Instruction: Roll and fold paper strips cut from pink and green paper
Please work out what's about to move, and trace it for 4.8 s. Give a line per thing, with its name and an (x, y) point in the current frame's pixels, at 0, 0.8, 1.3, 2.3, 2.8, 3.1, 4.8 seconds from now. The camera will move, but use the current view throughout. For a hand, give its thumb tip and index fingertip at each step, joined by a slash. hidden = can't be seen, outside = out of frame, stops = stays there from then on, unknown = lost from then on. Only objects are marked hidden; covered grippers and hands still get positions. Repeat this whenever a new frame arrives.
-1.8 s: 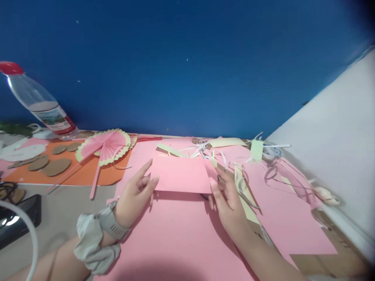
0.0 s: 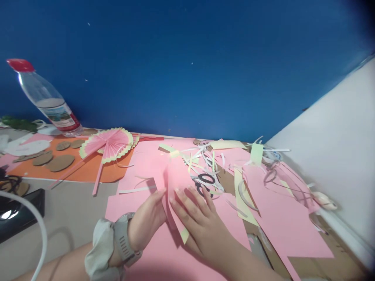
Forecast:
folded pink paper with green edges: (179, 195) (197, 238) (174, 250) (182, 193) stops
left hand: (168, 186)/(184, 186) (196, 235)/(215, 232) (171, 256)/(187, 258) (164, 170)/(158, 163) (166, 175)/(155, 188) (165, 174)/(156, 187) (164, 174)/(158, 187)
right hand: (189, 226)/(170, 201) (230, 191)/(193, 191) (219, 271)/(181, 199) (205, 186)/(209, 195) (210, 182)/(214, 195) (210, 183)/(210, 192) (225, 191)/(233, 177)

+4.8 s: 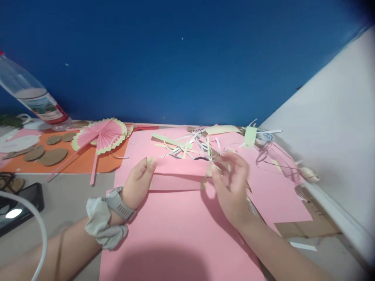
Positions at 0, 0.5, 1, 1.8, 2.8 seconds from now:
folded pink paper with green edges: (179, 174) (182, 176) (179, 176) (194, 200) (190, 184)
left hand: (159, 160)/(154, 173) (159, 161)/(154, 174) (158, 160)/(155, 172) (171, 172)/(163, 185) (145, 156)/(144, 173)

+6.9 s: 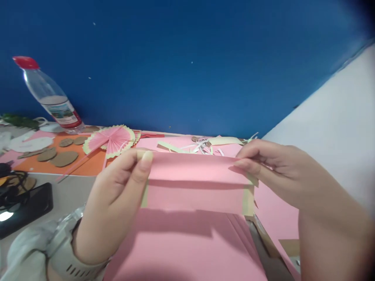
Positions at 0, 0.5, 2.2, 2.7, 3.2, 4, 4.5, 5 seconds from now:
folded pink paper with green edges: (198, 182) (197, 180) (191, 179) (197, 180) (196, 189) (191, 214) (186, 228) (178, 183)
left hand: (150, 156)/(143, 180) (152, 159)/(153, 179) (149, 155)/(145, 178) (148, 154)/(151, 174) (146, 150)/(140, 172) (170, 170)/(167, 184) (156, 179)/(152, 186) unknown

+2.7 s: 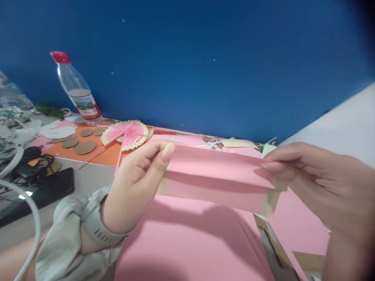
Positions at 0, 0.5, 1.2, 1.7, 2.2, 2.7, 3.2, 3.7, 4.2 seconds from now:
folded pink paper with green edges: (218, 178) (218, 186) (208, 212) (204, 224) (194, 180) (188, 217) (184, 211) (184, 215) (187, 223)
left hand: (171, 148)/(172, 167) (169, 144)/(162, 164) (188, 165)/(184, 179) (174, 173)/(169, 180) unknown
right hand: (262, 160)/(264, 167) (267, 170)/(276, 189) (212, 186)/(235, 207) (213, 193)/(242, 217) (199, 169)/(207, 184) (193, 188)/(200, 202) (197, 196)/(201, 206) (194, 195)/(200, 207) (190, 200)/(198, 211)

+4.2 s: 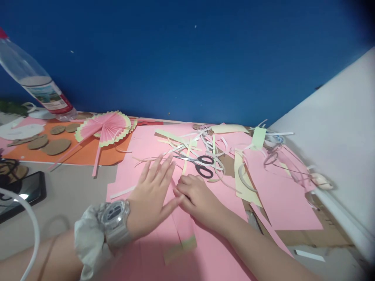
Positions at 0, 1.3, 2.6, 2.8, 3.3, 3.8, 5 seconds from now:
folded pink paper with green edges: (173, 217) (175, 218) (170, 229) (171, 230) (172, 235) (172, 233) (175, 223)
left hand: (179, 192)/(174, 162) (163, 235)/(167, 192) (152, 191)/(147, 207) (152, 188)/(145, 203) stops
right hand: (177, 192)/(186, 203) (180, 194)/(190, 205) (174, 202)/(192, 209) (174, 205)/(189, 212) (171, 210)/(187, 213) (173, 212)/(190, 214) (174, 197)/(193, 204)

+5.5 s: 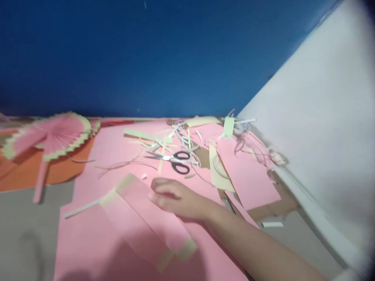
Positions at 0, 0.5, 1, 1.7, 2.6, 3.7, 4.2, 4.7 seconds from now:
folded pink paper with green edges: (146, 221) (142, 212) (141, 217) (141, 218) (146, 226) (142, 220) (139, 186) (148, 260)
right hand: (150, 206)/(174, 207) (153, 193)/(164, 206) (157, 196)/(148, 184) (156, 194)/(143, 186) (155, 197)/(155, 191) (182, 171)/(154, 191) (158, 195)/(151, 189) (181, 256)/(174, 249)

